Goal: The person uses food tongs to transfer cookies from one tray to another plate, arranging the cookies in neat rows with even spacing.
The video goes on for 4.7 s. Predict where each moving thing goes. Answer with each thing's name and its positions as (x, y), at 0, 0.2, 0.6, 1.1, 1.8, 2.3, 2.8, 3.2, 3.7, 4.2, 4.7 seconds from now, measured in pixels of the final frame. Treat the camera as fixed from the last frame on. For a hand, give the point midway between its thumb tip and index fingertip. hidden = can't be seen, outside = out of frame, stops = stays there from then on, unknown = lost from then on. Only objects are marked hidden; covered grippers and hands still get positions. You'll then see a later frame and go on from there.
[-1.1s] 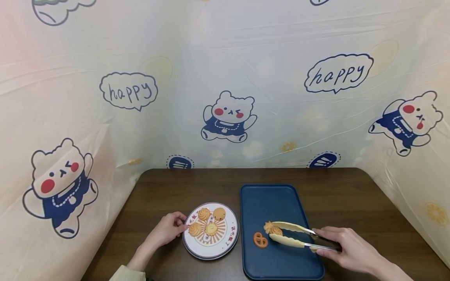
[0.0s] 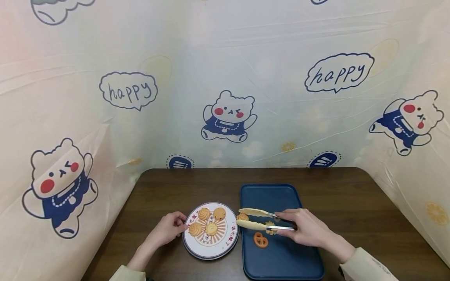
metal tongs with cream tips: (271, 221) (264, 221) (257, 223) (251, 224) (250, 225) (250, 224) (258, 221) (277, 221) (294, 228) (298, 234) (298, 234)
round swirled butter cookie: (243, 219) (237, 219) (231, 222) (227, 224) stops
right hand: (269, 224) (263, 224) (255, 225) (251, 225) (250, 225) (250, 226) (257, 223) (276, 223) (293, 231) (299, 237) (299, 236)

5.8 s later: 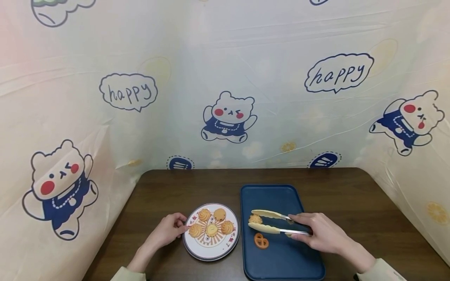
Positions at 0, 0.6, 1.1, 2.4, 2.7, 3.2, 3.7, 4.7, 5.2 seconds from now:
metal tongs with cream tips: (283, 225) (260, 224) (242, 229) (229, 240) (229, 240) (228, 239) (244, 229) (287, 240) (289, 243)
ridged flower-shaped butter cookie: (255, 221) (232, 224) (214, 230) (202, 246) stops
right hand: (283, 227) (259, 226) (240, 230) (225, 240) (225, 240) (226, 239) (244, 230) (287, 242) (289, 245)

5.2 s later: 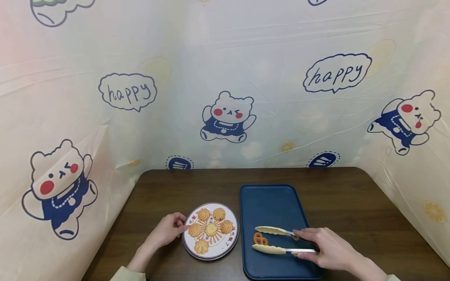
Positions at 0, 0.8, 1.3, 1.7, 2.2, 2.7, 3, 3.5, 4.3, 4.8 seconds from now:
metal tongs with cream tips: (288, 242) (288, 243) (284, 237) (269, 233) (252, 234) (246, 235) (245, 236) (244, 236) (254, 214) (283, 196)
pretzel-shaped cookie: (260, 240) (260, 240) (255, 235) (241, 233) (226, 237) (222, 240) stops
right hand: (288, 244) (288, 245) (282, 239) (268, 235) (252, 235) (245, 236) (244, 236) (243, 236) (253, 216) (280, 198)

